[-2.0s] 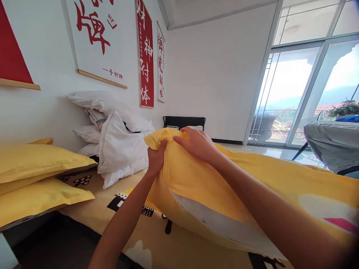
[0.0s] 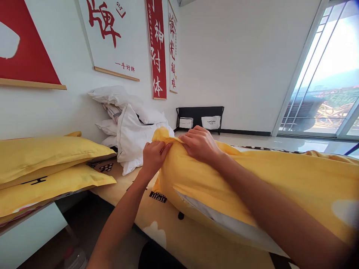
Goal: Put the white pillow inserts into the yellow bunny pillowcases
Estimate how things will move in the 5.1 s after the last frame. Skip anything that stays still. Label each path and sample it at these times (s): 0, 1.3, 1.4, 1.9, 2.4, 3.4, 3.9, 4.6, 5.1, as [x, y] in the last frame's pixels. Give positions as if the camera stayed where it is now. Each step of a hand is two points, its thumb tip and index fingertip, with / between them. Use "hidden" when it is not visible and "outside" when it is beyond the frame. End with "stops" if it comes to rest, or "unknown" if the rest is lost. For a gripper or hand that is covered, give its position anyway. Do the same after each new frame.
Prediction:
pillow in yellow bunny pillowcase: [255, 191] [259, 183] [259, 182] [263, 179] [259, 179] [285, 207] [262, 197] [248, 196] [248, 199]
left hand: [170, 144]/[162, 154] [174, 148]/[171, 147] [173, 145]/[171, 149] [165, 138]/[165, 141] [160, 143]/[161, 144] [191, 113]/[184, 115] [185, 124]/[179, 125] [178, 141]/[176, 137] [174, 132]/[175, 131]
right hand: [183, 140]/[184, 147] [187, 145]/[195, 151] [186, 145]/[194, 151] [193, 143]/[193, 149] [204, 140]/[205, 146] [208, 109]/[213, 122] [197, 117]/[196, 126] [192, 131]/[194, 141] [191, 132]/[196, 139]

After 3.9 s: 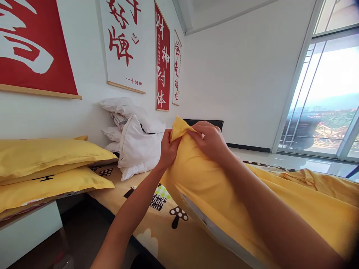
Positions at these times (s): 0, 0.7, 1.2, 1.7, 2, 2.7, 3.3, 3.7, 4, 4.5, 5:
pillow in yellow bunny pillowcase: [236, 198] [227, 198] [226, 200] [226, 195] [225, 198] [220, 201] [229, 204] [234, 209] [231, 205] [229, 200] [229, 198]
left hand: [180, 136]/[176, 136] [173, 149]/[173, 146] [171, 142]/[172, 141] [169, 136]/[169, 136] [159, 144]/[158, 142] [162, 165]/[161, 164] [160, 150]/[157, 154] [170, 147]/[163, 156] [184, 143]/[177, 155] [183, 142]/[185, 140] [179, 139]/[177, 144]
right hand: [189, 132]/[189, 139] [185, 142]/[187, 150] [185, 142]/[188, 149] [189, 146]/[194, 153] [186, 160]/[184, 158] [182, 149]/[183, 158] [211, 163]/[207, 172] [217, 172]/[219, 180] [224, 150]/[218, 149] [196, 133]/[207, 147] [190, 139]/[193, 149]

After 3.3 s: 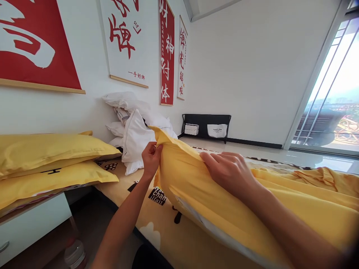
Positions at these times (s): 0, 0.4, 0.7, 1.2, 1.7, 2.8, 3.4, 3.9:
pillow in yellow bunny pillowcase: [236, 205] [242, 211] [238, 208] [237, 203] [237, 200] [234, 200] [240, 193] [266, 201]
left hand: [162, 145]/[159, 149] [172, 142]/[164, 152] [187, 138]/[179, 151] [186, 137]/[188, 134] [181, 134]/[179, 139] [183, 145]/[181, 142] [176, 129]/[175, 131] [207, 114]/[208, 119]
right hand: [217, 160]/[212, 169] [224, 171]/[225, 178] [233, 146]/[225, 145] [201, 127]/[212, 143] [193, 134]/[196, 144] [193, 141]/[186, 142] [199, 141]/[213, 149] [235, 122]/[234, 118]

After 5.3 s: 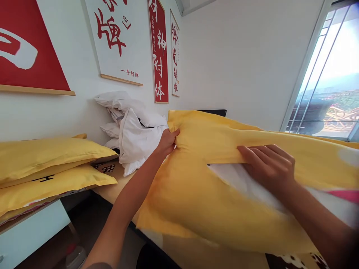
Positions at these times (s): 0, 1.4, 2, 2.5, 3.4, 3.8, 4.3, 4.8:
pillow in yellow bunny pillowcase: [241, 179] [222, 201] [221, 198] [229, 194] [236, 201] stops
left hand: [182, 129]/[181, 129] [158, 171]/[155, 173] [165, 195]/[165, 194] [179, 183]/[177, 184] [172, 193]/[172, 198] [171, 191]/[166, 198] [172, 193]/[169, 198] [173, 190]/[168, 195]
right hand: [242, 157]/[235, 157] [188, 171]/[190, 177] [169, 176]/[171, 176] [182, 163]/[185, 165] [176, 193]/[175, 195] [176, 193]/[171, 192] [175, 194]/[175, 196] [178, 193]/[176, 194]

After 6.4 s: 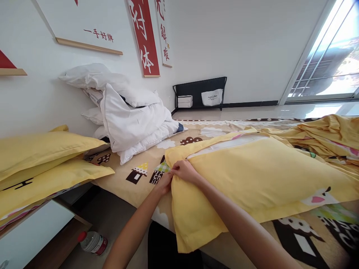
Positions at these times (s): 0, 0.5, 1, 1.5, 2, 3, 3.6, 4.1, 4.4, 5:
pillow in yellow bunny pillowcase: [244, 177] [243, 180] [244, 180] [245, 180] [246, 177] [246, 177] [246, 176] [246, 170] [240, 173] [238, 171]
left hand: [179, 171]/[181, 177] [176, 173]/[173, 177] [179, 173]/[179, 174] [178, 172]/[176, 177] [176, 188]/[169, 190] [174, 172]/[168, 179] [181, 182]/[179, 177] [176, 156]/[176, 160] [170, 194]/[171, 196] [169, 195]/[170, 192]
right hand: [173, 170]/[173, 172] [184, 160]/[188, 157] [189, 159]/[184, 159] [188, 154]/[185, 155] [190, 158]/[188, 158] [179, 176]/[174, 177] [201, 178]/[197, 171] [197, 156]/[199, 162] [191, 167]/[191, 171] [176, 195]/[176, 195]

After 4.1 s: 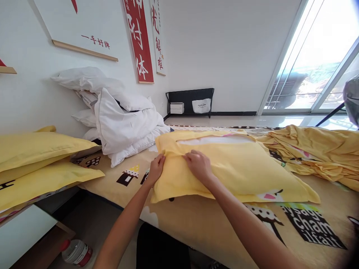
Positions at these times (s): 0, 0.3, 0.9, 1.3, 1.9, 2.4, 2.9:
pillow in yellow bunny pillowcase: [224, 167] [221, 170] [219, 169] [220, 168] [220, 168] [218, 169] [216, 164]
left hand: [166, 156]/[167, 160] [160, 192]/[161, 195] [159, 194]/[160, 191] [159, 186]/[157, 191] [154, 181]/[157, 194] [161, 184]/[160, 182] [163, 169]/[165, 169]
right hand: [185, 156]/[187, 161] [180, 167]/[180, 171] [166, 192]/[166, 193] [164, 189]/[164, 191] [166, 176]/[166, 179] [191, 193]/[186, 188] [210, 177]/[202, 167]

